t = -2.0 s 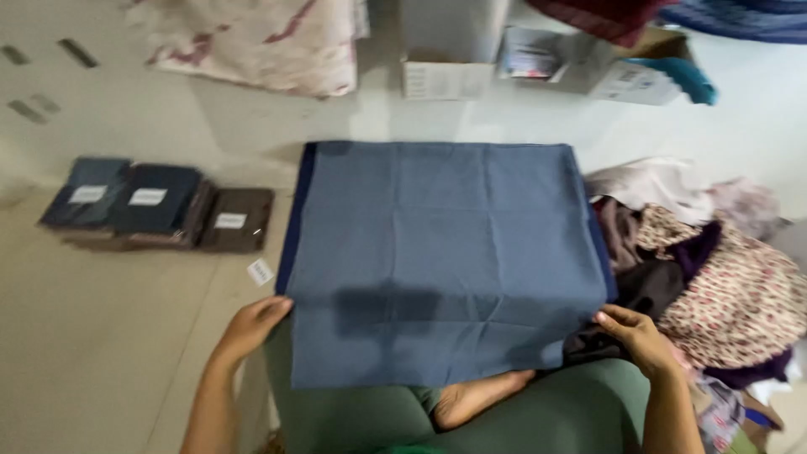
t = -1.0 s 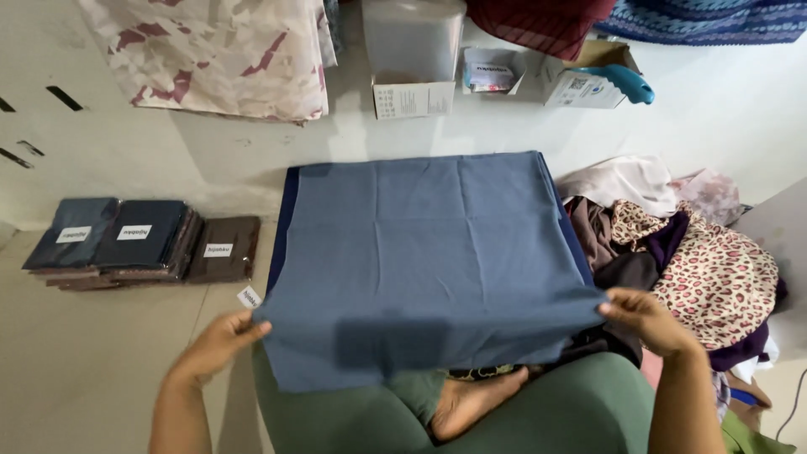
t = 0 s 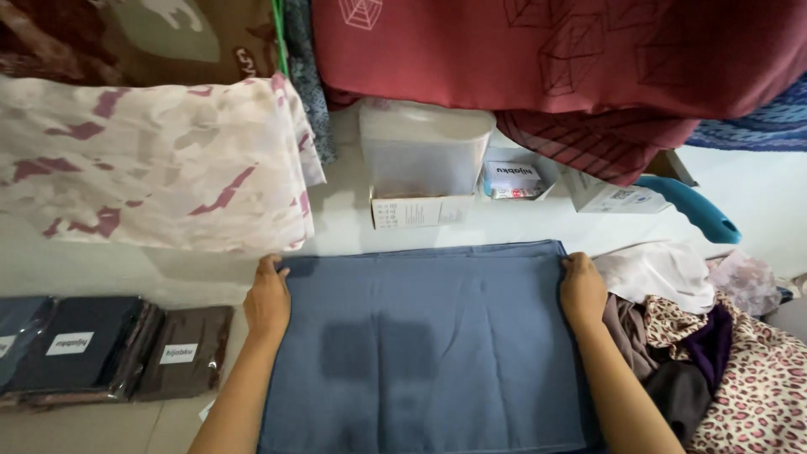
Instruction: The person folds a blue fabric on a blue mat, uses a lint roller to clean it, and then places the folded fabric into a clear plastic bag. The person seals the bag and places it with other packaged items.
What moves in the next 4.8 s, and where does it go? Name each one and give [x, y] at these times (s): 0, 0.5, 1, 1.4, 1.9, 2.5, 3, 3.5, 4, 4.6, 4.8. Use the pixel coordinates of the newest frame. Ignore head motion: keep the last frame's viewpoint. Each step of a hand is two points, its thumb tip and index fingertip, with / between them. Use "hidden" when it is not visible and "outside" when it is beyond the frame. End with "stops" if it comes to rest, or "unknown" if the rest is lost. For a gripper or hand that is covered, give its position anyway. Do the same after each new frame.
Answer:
slate blue fabric: [422, 343] [438, 366] stops
blue lint roller: [672, 188] [672, 188] [672, 188] [666, 187] [435, 392] [337, 310] [468, 397] [434, 331] [522, 372] [554, 423] outside
left hand: [285, 270]/[277, 262] [278, 320]/[275, 301] [285, 386]/[265, 344] [288, 411]/[272, 386] [287, 414]/[280, 419] [265, 412]/[246, 386] [331, 374]/[312, 339] stops
right hand: [568, 260]/[572, 264] [607, 311]/[604, 320] [625, 357]/[631, 320] [677, 210]/[689, 196] [466, 440]/[460, 394] [341, 341]/[343, 311] [482, 453]/[480, 402] [442, 372]/[444, 340] [527, 421]/[536, 382] outside/[572, 442] outside

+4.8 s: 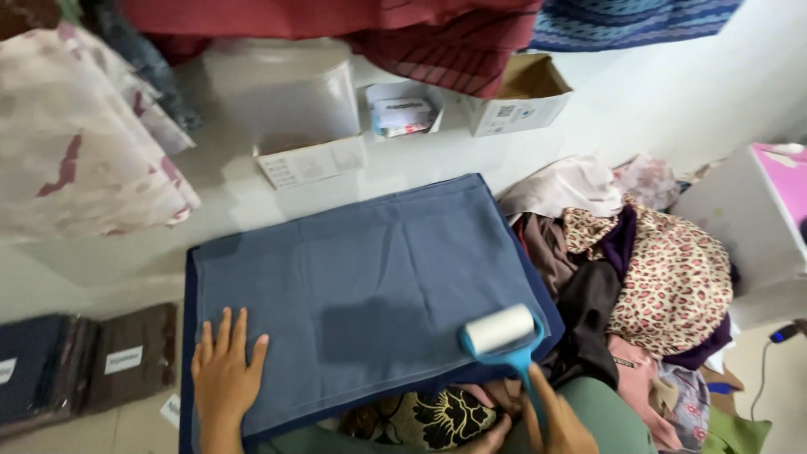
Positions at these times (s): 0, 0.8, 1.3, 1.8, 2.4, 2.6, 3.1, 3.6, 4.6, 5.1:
slate blue fabric: [359, 296] [359, 296] [359, 296] [359, 296] [371, 295] [372, 293] [367, 288] [364, 303] [365, 311] [363, 313]
blue lint roller: [517, 356] [540, 338] [591, 137] [542, 98] stops
left hand: [264, 338]/[242, 310] [259, 340]/[237, 312] [262, 333]/[238, 307] [255, 331]/[224, 306] outside/[245, 413] [249, 447]/[247, 412] [217, 396]/[223, 388] [194, 367]/[198, 355] [178, 414]/[190, 399] [203, 320]/[203, 309]
right hand: [526, 403]/[535, 365] [547, 384]/[556, 350] [591, 191]/[612, 155] [600, 141]/[610, 108] [551, 339]/[537, 323] [552, 316]/[545, 314] [537, 283]/[538, 287] [538, 262]/[536, 257] [559, 311]/[557, 314] [507, 244]/[506, 240]

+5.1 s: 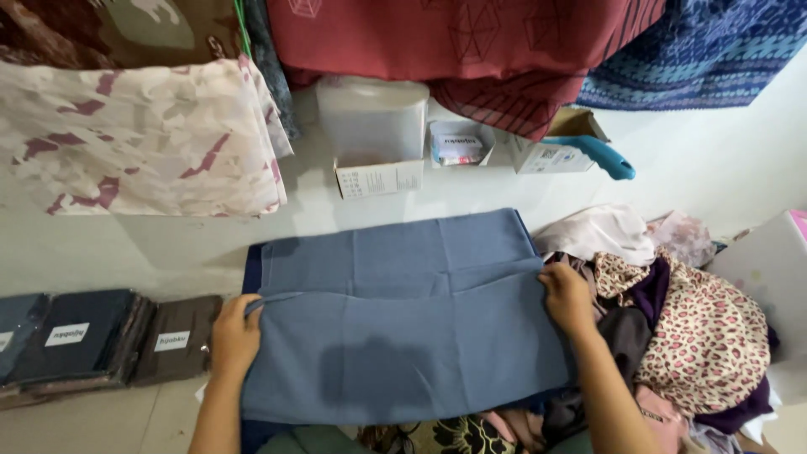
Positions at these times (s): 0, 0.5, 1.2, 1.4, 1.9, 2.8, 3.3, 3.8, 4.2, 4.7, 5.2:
slate blue fabric: [401, 322] [400, 312] [407, 356] [405, 350] [394, 350] [413, 342] stops
left hand: [258, 308]/[259, 298] [263, 311]/[269, 299] [233, 416]/[238, 405] [235, 382]/[240, 375] [259, 328]/[255, 336] [254, 330]/[252, 317] [257, 322]/[254, 326] [255, 333]/[249, 315] [248, 328]/[253, 323] [257, 326]/[256, 321] [260, 330]/[252, 324]
right hand: [543, 276]/[542, 272] [529, 275]/[528, 275] [593, 380]/[593, 383] [597, 338]/[586, 329] [530, 274]/[534, 279] [533, 271]/[536, 267] stops

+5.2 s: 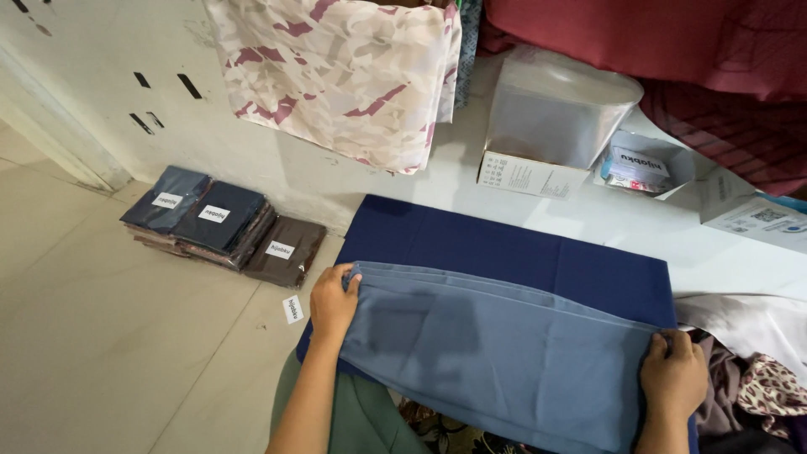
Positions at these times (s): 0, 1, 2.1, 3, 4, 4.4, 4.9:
slate blue fabric: [489, 356] [488, 356] [484, 401] hidden [500, 302] [497, 305] [507, 315]
left hand: [357, 276]/[352, 268] [356, 266]/[351, 262] [307, 263]/[300, 261] unknown
right hand: [661, 338]/[664, 335] [658, 339]/[662, 336] [778, 405]/[772, 401] unknown

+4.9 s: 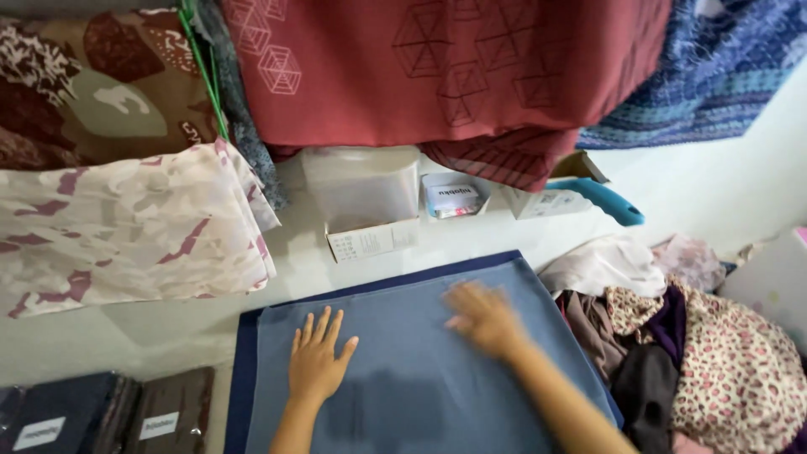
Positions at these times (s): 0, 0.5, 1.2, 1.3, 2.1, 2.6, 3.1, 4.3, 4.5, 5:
slate blue fabric: [422, 376] [422, 376] [420, 388] [423, 388] [427, 395] stops
blue lint roller: [589, 188] [589, 188] [589, 188] [589, 188] [589, 188] [589, 188] [611, 174] [410, 438] [423, 408] [351, 330]
left hand: [354, 339]/[340, 312] [358, 337]/[341, 309] [315, 384]/[303, 357] [323, 409]/[302, 373] [315, 329]/[296, 308] [255, 392]/[240, 380] [284, 452]/outside [273, 432]/[256, 416] [320, 393]/[303, 368] [318, 397]/[299, 374]
right hand: [452, 324]/[445, 295] [471, 421]/[472, 374] [563, 375]/[566, 341] [528, 352]/[526, 320] [509, 282]/[518, 261] [631, 225]/[620, 210] [617, 196]/[624, 172] outside/[417, 442] [440, 440]/[430, 409] [361, 356]/[356, 331]

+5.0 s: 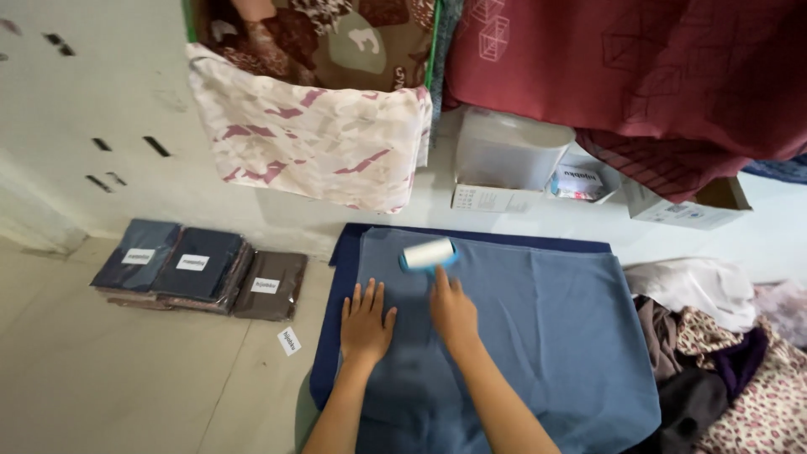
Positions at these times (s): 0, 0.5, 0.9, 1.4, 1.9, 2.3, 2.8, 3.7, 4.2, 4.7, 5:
blue lint roller: [434, 266] [494, 313] [482, 279] [537, 338] [535, 309] [583, 369] [570, 297] [611, 261] [738, 209] [708, 213] [708, 213]
left hand: [395, 309]/[382, 286] [396, 308]/[382, 283] [394, 311]/[380, 284] [396, 311]/[382, 284] [393, 313]/[380, 285] [393, 312]/[379, 286] [389, 314]/[376, 286] [383, 311]/[370, 286] [384, 311]/[370, 287] [374, 296]/[367, 282] [376, 251]/[375, 234]
right hand: [437, 290]/[438, 269] [492, 341]/[500, 314] [479, 304]/[488, 280] [536, 368]/[546, 339] [534, 338]/[543, 310] [585, 401]/[595, 370] [573, 322]/[581, 297] [621, 273]/[625, 258] [764, 245]/[764, 217] [780, 250]/[760, 247] [601, 276]/[604, 256]

